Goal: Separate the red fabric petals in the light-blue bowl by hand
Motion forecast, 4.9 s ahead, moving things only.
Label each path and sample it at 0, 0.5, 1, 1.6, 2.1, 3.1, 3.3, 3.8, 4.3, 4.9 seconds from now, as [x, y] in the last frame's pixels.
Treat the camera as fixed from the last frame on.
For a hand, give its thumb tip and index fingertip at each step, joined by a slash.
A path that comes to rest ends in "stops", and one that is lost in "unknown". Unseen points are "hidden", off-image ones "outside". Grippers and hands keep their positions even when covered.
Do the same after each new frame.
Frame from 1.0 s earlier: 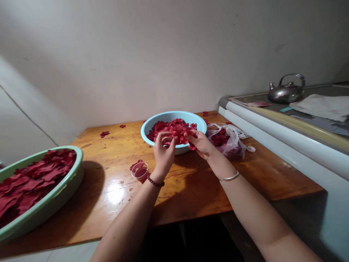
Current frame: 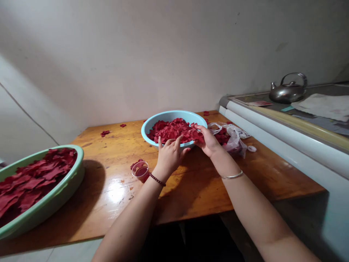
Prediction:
small stack of red fabric petals: [198, 138] [182, 136] [182, 134] [179, 135] [186, 138] [180, 135] [178, 135] [191, 135] [190, 130] [188, 134]
left hand: [189, 149]/[185, 137] [183, 139]/[179, 137] [178, 136]/[178, 132] [176, 134]/[171, 136] [186, 140]/[181, 144] [176, 137]/[179, 133] [175, 135]/[176, 135] [175, 133]/[167, 142] [168, 133]/[166, 131] [177, 138]/[177, 135]
right hand: [194, 126]/[190, 127] [179, 136]/[183, 133] [182, 135]/[185, 130] [182, 136]/[184, 131] [184, 135]/[192, 136] [178, 135]/[179, 136] [179, 133]/[181, 134] [188, 129]/[189, 131] [190, 127]/[193, 129] [186, 136]/[185, 129]

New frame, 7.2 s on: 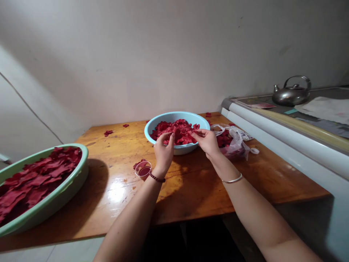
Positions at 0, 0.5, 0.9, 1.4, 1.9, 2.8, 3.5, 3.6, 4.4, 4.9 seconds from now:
small stack of red fabric petals: [190, 134] [191, 133] [186, 137] [195, 132] [185, 137] [174, 136] [183, 135] [184, 136] [190, 137] [197, 129]
left hand: [173, 133]/[174, 134] [178, 136]/[177, 132] [177, 136]/[178, 130] [170, 136]/[167, 131] [178, 139]/[178, 139] [176, 134]/[173, 136] [183, 138]/[180, 136] [182, 138]/[181, 135] [182, 140]/[176, 139] [174, 136]/[168, 136]
right hand: [187, 132]/[191, 132] [188, 130]/[187, 124] [182, 136]/[183, 137] [190, 129]/[192, 132] [180, 139]/[180, 138] [195, 128]/[195, 117] [183, 135]/[184, 137] [183, 136]/[184, 136] [186, 133]/[188, 131] [193, 127]/[196, 126]

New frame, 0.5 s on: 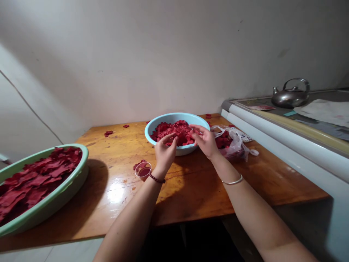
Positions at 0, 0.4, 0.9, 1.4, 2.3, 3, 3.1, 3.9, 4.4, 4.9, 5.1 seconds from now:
small stack of red fabric petals: [191, 135] [186, 138] [195, 134] [185, 138] [174, 137] [183, 136] [184, 137] [190, 138] [197, 130] [181, 138] [183, 139]
left hand: [178, 137]/[177, 134] [177, 137]/[178, 131] [170, 137]/[167, 132] [178, 140]/[178, 141] [176, 135]/[173, 137] [183, 139]/[180, 137] [182, 139]/[181, 137] [182, 141]/[176, 140] [174, 137]/[168, 137] [184, 140]/[180, 142] [181, 139]/[181, 143]
right hand: [188, 131]/[187, 125] [182, 137]/[183, 138] [190, 131]/[192, 133] [180, 140]/[180, 139] [195, 129]/[195, 118] [183, 137]/[184, 138] [183, 137]/[184, 137] [186, 134]/[188, 132] [193, 128]/[195, 128] [182, 140]/[182, 135] [182, 139]/[180, 134]

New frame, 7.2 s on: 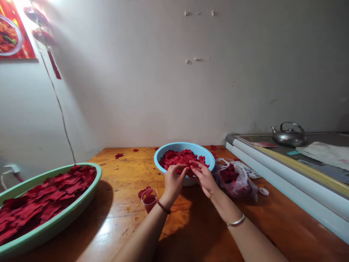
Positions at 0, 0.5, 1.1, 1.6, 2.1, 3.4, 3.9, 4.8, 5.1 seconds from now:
small stack of red fabric petals: [189, 170] [189, 168] [197, 167] [191, 167] [194, 167] [189, 166] [198, 165] [190, 168] [191, 168]
left hand: [187, 167]/[187, 167] [183, 167]/[186, 164] [176, 163]/[173, 161] [185, 168]/[188, 170] [179, 165]/[178, 162] [186, 170]/[184, 161] [183, 167]/[185, 171] [185, 165]/[187, 167] [188, 168]/[188, 171]
right hand: [189, 167]/[189, 163] [189, 167]/[193, 164] [191, 167]/[194, 164] [190, 167]/[189, 161] [191, 166]/[192, 165] [190, 167]/[190, 161] [192, 165]/[192, 160] [190, 167]/[192, 167] [190, 166]/[195, 170]

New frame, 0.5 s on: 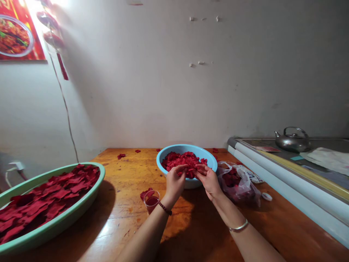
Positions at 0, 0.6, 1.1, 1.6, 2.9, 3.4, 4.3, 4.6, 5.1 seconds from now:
small stack of red fabric petals: [191, 170] [200, 169] [194, 169] [197, 169] [192, 168] [201, 167] [193, 170] [194, 170] [200, 168]
left hand: [186, 169]/[189, 166] [179, 165]/[176, 163] [188, 170]/[190, 172] [181, 167]/[181, 164] [189, 172]/[187, 163] [185, 168]/[187, 173] [188, 167]/[190, 169] [190, 170]/[191, 173] [177, 166]/[177, 167]

